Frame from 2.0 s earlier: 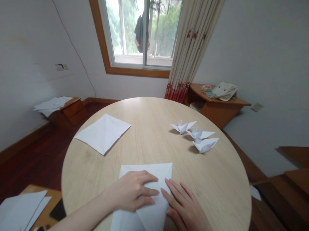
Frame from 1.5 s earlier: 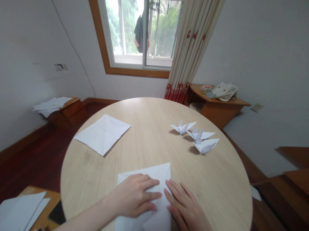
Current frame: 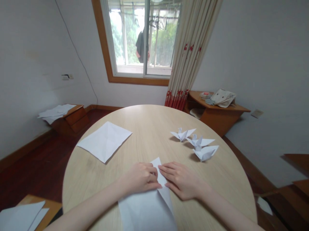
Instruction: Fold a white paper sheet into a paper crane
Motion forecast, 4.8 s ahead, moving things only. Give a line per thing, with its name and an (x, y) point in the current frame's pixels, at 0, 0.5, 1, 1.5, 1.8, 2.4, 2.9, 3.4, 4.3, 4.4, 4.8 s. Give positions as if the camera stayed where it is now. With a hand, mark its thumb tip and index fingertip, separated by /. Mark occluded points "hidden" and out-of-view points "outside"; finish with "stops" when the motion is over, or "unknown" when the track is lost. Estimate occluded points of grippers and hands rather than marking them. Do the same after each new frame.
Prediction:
white paper sheet: (147, 199) (148, 199) (147, 197) (148, 196) (148, 196) (151, 196) (155, 196) stops
left hand: (162, 187)/(155, 187) (159, 186)/(160, 184) (159, 187)/(161, 183) (156, 185)/(161, 182) (154, 183)/(161, 182) (152, 184)/(156, 173) (153, 183)/(160, 179) (154, 182)/(160, 176) (156, 192)/(160, 174) stops
right hand: (166, 184)/(157, 172) (166, 177)/(160, 172) (164, 171)/(158, 164) (163, 169)/(157, 159) (163, 169)/(156, 159) (163, 170)/(156, 160) (165, 170)/(157, 163) (168, 167)/(162, 168) (165, 174)/(160, 165) (165, 173)/(160, 165) (170, 174)/(160, 175)

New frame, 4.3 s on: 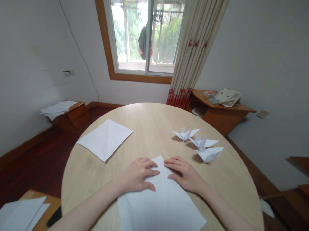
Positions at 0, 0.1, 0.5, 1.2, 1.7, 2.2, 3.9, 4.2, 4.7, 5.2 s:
left hand: (157, 194)/(161, 175) (157, 192)/(161, 174) (156, 192)/(160, 175) (156, 191)/(159, 178) (154, 189)/(159, 184) (150, 205)/(162, 214) unknown
right hand: (166, 175)/(162, 166) (167, 174)/(161, 166) (172, 175)/(161, 176) (181, 209)/(168, 195) outside/(173, 212) outside/(175, 221) (186, 226)/(182, 226) (188, 225)/(182, 223) (189, 223)/(183, 224) (188, 219)/(181, 219)

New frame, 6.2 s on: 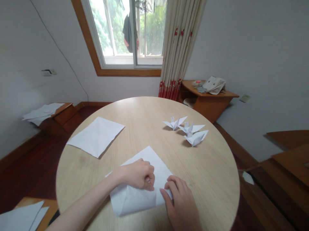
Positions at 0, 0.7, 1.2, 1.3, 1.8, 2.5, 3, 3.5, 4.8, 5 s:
right hand: (166, 187)/(165, 190) (167, 189)/(165, 195) (165, 189)/(165, 193) (165, 189)/(165, 193) (172, 187)/(173, 187) (183, 184)/(184, 185) (174, 194)/(176, 206) (163, 206)/(164, 217) (190, 187)/(194, 199) (186, 187)/(189, 198)

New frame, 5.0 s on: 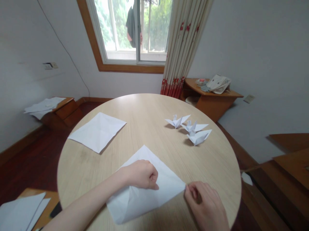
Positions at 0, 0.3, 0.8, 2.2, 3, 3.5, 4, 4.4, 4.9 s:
white paper sheet: (144, 184) (144, 183) (144, 182) (155, 174) (155, 173) (153, 174) (151, 174) (149, 167) (149, 166)
left hand: (155, 189)/(149, 185) (155, 189)/(149, 186) (148, 184)/(151, 187) (154, 174)/(150, 170) (145, 210)/(145, 202) (149, 213)/(142, 205) (151, 214)/(145, 205) (143, 203)/(145, 198) (137, 195)/(140, 197)
right hand: (188, 186)/(190, 196) (171, 192)/(171, 197) (169, 193)/(165, 187) (177, 202)/(155, 189) (178, 204)/(155, 186) (192, 200)/(164, 188) (176, 185)/(180, 189) (164, 159)/(176, 164) (165, 156)/(163, 157)

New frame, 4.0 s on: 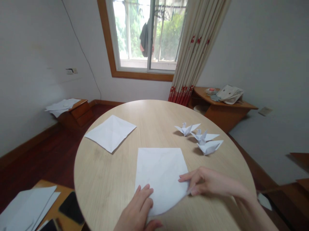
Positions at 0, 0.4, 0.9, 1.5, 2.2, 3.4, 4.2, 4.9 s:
white paper sheet: (160, 178) (159, 172) (158, 170) (157, 170) (157, 170) (152, 169) (155, 162) (157, 165)
left hand: (160, 219)/(154, 209) (152, 206)/(154, 201) (146, 198)/(148, 201) (145, 195)/(147, 200) (144, 198)/(155, 188) (157, 213)/(160, 185) (159, 183)/(161, 176) (154, 181)/(163, 177)
right hand: (187, 192)/(191, 198) (174, 165)/(186, 171) (175, 161)/(173, 162) (161, 176)/(162, 179) (159, 177)/(160, 179) (164, 171)/(158, 172) (167, 163)/(161, 166) (165, 165)/(161, 169)

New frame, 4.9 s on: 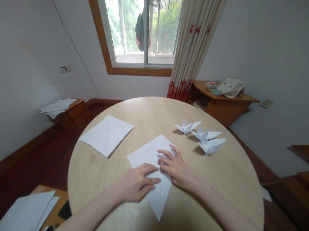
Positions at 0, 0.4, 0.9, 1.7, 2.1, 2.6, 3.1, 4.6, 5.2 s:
white paper sheet: (156, 168) (156, 168) (156, 169) (155, 169) (152, 162) stops
left hand: (153, 186)/(163, 182) (154, 193)/(165, 181) (153, 198)/(164, 179) (154, 201)/(164, 180) (155, 188)/(159, 172) (152, 177)/(159, 171) (151, 176)/(158, 171) stops
right hand: (165, 168)/(161, 172) (164, 167)/(160, 172) (163, 168)/(161, 172) (163, 168)/(156, 168) (169, 161)/(160, 159) (166, 167)/(171, 173) (166, 172)/(169, 178) (160, 212)/(162, 215) (160, 189)/(165, 195)

